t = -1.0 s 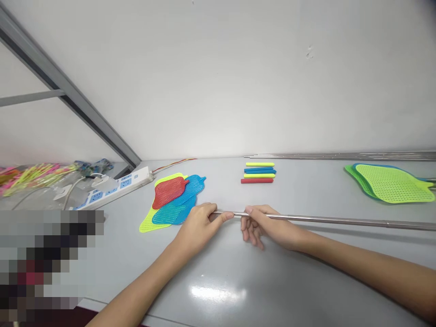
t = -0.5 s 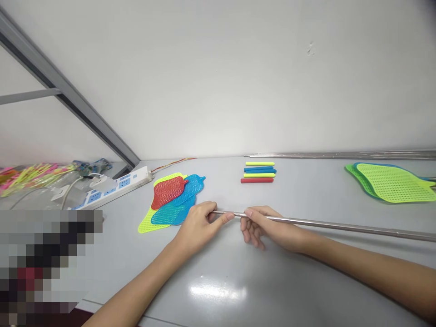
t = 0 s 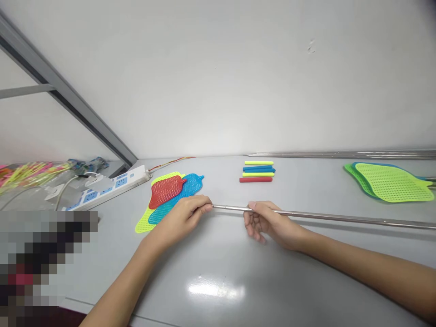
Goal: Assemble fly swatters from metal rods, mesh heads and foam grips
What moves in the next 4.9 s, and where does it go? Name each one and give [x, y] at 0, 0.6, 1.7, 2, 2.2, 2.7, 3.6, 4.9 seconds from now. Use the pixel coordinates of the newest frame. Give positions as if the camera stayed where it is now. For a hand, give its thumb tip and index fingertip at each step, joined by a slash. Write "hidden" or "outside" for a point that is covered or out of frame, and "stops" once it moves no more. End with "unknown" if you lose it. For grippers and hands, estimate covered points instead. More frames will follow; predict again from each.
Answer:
long silver metal rod: [326, 216] [322, 240] [320, 223] [319, 222] [318, 222] [317, 214] [321, 222] [324, 219]
left hand: [212, 206]/[208, 216] [213, 211]/[210, 223] [222, 218]/[220, 228] [223, 219]/[221, 227] [222, 222]/[221, 228] [222, 221]/[221, 227] [228, 220]/[221, 227] [227, 211]/[224, 219]
right hand: [250, 203]/[248, 226] [245, 218]/[243, 238] [246, 214]/[245, 237] [246, 214]/[245, 237] [246, 215]/[246, 239] [245, 213]/[246, 235] [242, 216]/[242, 235] [243, 212]/[239, 226]

